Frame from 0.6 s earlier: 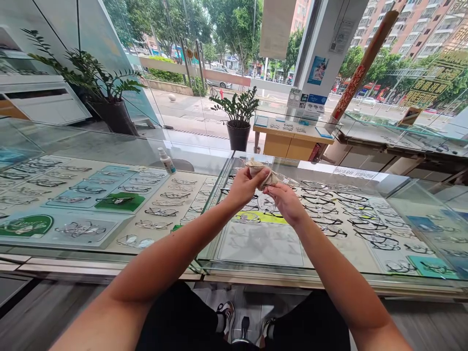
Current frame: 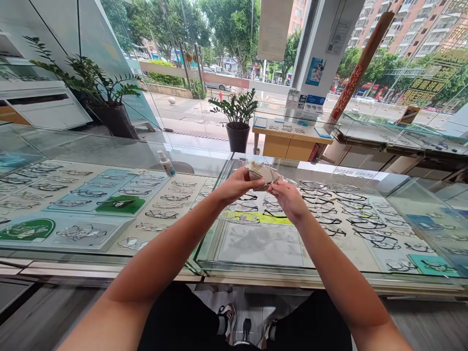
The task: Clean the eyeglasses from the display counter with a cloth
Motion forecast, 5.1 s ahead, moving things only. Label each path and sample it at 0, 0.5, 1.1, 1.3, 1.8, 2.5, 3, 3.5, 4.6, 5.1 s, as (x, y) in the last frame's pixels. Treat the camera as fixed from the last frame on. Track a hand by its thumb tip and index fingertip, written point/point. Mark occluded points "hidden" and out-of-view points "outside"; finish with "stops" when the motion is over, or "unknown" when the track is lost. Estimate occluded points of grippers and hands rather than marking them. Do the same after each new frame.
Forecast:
beige cleaning cloth: (262, 174) (261, 174) (262, 175) (261, 174) (259, 173) (255, 174) (251, 179) (239, 156) (241, 125) (242, 126)
clear-framed eyeglasses: (275, 178) (277, 180) (275, 180) (275, 178) (274, 178) (272, 174) (277, 178) (280, 149) (291, 114) (292, 115)
left hand: (267, 183)/(269, 179) (273, 173)/(268, 179) (264, 177)/(267, 178) (269, 184)/(270, 178) (259, 161)/(260, 172) (269, 187)/(266, 155) (269, 186)/(264, 160) (272, 156)/(251, 121) (280, 134)/(253, 103) (281, 134)/(265, 101)
right hand: (270, 185)/(269, 190) (267, 186)/(265, 193) (270, 184)/(271, 190) (270, 183)/(271, 190) (268, 184)/(265, 191) (279, 180)/(278, 188) (297, 168)/(293, 170) (314, 142)/(311, 157) (306, 138)/(324, 109) (306, 136)/(317, 117)

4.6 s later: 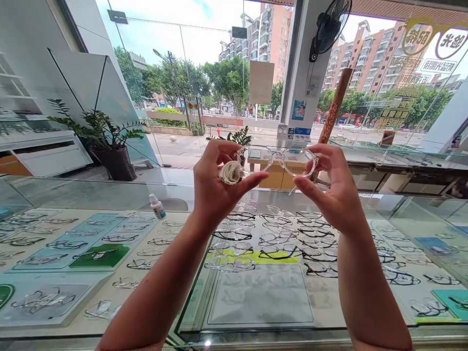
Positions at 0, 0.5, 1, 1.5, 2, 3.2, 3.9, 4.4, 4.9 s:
left hand: (269, 177)/(242, 152) (270, 177)/(253, 150) (271, 177)/(254, 152) (273, 178)/(255, 151) (272, 178)/(254, 153) stops
right hand: (293, 179)/(306, 152) (294, 176)/(303, 157) (294, 178)/(299, 161) (297, 177)/(307, 156) (298, 178)/(307, 158) (295, 180)/(302, 162) (297, 178)/(305, 158) stops

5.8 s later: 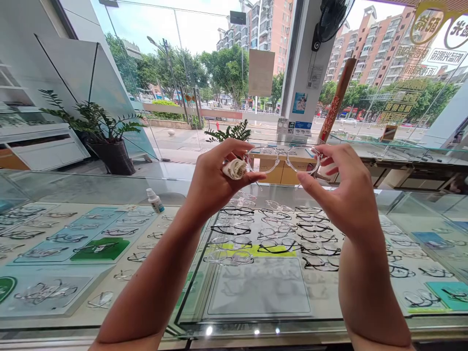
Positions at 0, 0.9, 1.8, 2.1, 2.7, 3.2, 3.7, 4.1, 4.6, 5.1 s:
clear-framed eyeglasses: (282, 160) (282, 160) (283, 161) (283, 160) (283, 160) (282, 159) (281, 158) (279, 156) (279, 145) (278, 146)
left hand: (270, 177)/(253, 153) (274, 179)/(254, 153) (277, 181)/(255, 154) (276, 180)/(255, 153) (274, 178)/(254, 153) (274, 177)/(255, 152) (271, 176)/(253, 151) (267, 176)/(252, 146) (268, 169)/(244, 129) (271, 168)/(247, 134)
right hand: (300, 174)/(308, 152) (300, 175)/(303, 153) (299, 175)/(303, 154) (299, 176)/(303, 154) (299, 175)/(303, 154) (298, 175)/(303, 153) (298, 175)/(305, 153) (295, 174)/(305, 150) (297, 166)/(310, 132) (292, 164)/(303, 136)

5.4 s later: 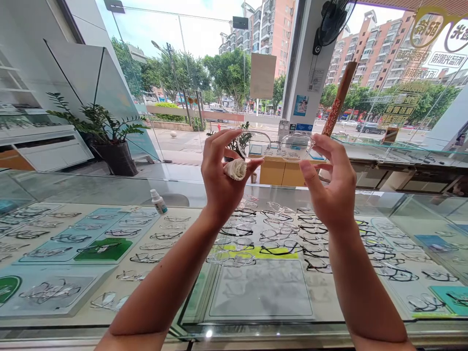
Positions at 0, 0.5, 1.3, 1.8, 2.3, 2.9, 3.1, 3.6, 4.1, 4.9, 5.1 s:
beige cleaning cloth: (235, 170) (235, 168) (239, 167) (246, 168) (256, 180) (251, 177) (249, 179) (255, 172) (285, 219) (296, 259) (296, 259)
clear-framed eyeglasses: (278, 144) (280, 148) (283, 152) (285, 162) (285, 177) (287, 173) (287, 167) (275, 169) (298, 221) (292, 269) (290, 269)
left hand: (266, 164)/(242, 130) (267, 164)/(245, 134) (270, 167)/(250, 137) (273, 172)/(260, 145) (278, 186)/(273, 160) (279, 181)/(271, 148) (275, 169)/(268, 164) (281, 175)/(274, 181) (279, 223)/(276, 230) (286, 256)/(283, 256) (283, 256)/(282, 257)
right hand: (302, 164)/(309, 136) (317, 154)/(312, 146) (323, 153)/(316, 151) (316, 159)/(311, 154) (288, 177)/(288, 182) (288, 176)/(290, 179) (291, 170)/(292, 173) (280, 178)/(273, 178) (312, 165)/(349, 190) (311, 166)/(347, 192) (311, 166)/(346, 194)

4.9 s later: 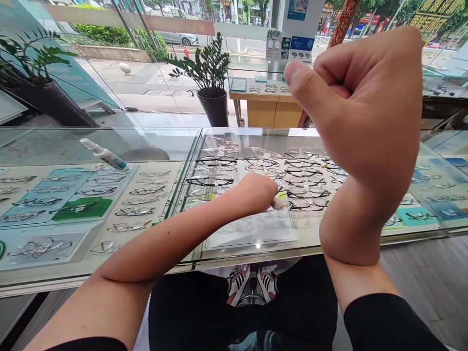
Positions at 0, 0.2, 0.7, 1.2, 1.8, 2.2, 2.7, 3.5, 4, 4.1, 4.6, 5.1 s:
beige cleaning cloth: (277, 203) (276, 203) (274, 204) (271, 189) (271, 187) (225, 127) (104, 34) (96, 25) (119, 38) (123, 41) (126, 46) (81, 40)
clear-framed eyeglasses: (273, 211) (272, 210) (264, 211) (259, 208) stops
black-framed eyeglasses: hidden hidden hidden (267, 195) (266, 194) (248, 146) (156, 22) hidden (173, 32) (176, 35) (169, 37) hidden
left hand: (267, 202)/(264, 202) (264, 202)/(263, 202) (259, 204)/(260, 205) (261, 188)/(258, 190) (259, 187)/(259, 190) (249, 148)/(242, 150) (182, 66)/(182, 75) (180, 63)/(181, 70) (191, 69)/(189, 76) (192, 70)/(190, 76) (196, 73)/(189, 84) (155, 31)/(165, 68)
right hand: (293, 71)/(348, 115) (292, 70)/(346, 118) (302, 88)/(279, 109) (294, 87)/(279, 105) (290, 88)/(277, 107) (279, 78)/(280, 105) (270, 148)/(272, 152) (271, 166)/(271, 171) (267, 179)/(266, 180) (267, 181)/(267, 182) (268, 178)/(267, 179) (211, 98)/(222, 110)

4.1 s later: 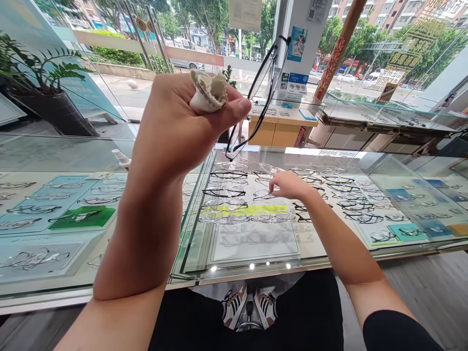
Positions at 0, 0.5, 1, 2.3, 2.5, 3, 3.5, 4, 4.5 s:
beige cleaning cloth: (208, 92) (211, 95) (196, 95) (231, 108) (220, 102) (206, 91) (228, 107) hidden (144, 132)
black-framed eyeglasses: (258, 98) (257, 101) (251, 88) (280, 99) (276, 91) (265, 85) (281, 97) (316, 73) (316, 65)
left hand: (246, 109)/(243, 112) (250, 111)/(243, 118) (243, 93)/(237, 110) (267, 109)/(255, 123) (260, 100)/(250, 115) (249, 86)/(242, 105) (268, 110)/(255, 125) (203, 83)/(169, 57) unknown
right hand: (273, 194)/(273, 195) (274, 191)/(273, 192) (260, 128)/(260, 135) (291, 120)/(319, 62) (293, 133)/(293, 89) (278, 145)/(273, 112) (241, 140)/(243, 123) (282, 109)/(266, 118) (282, 112)/(265, 122)

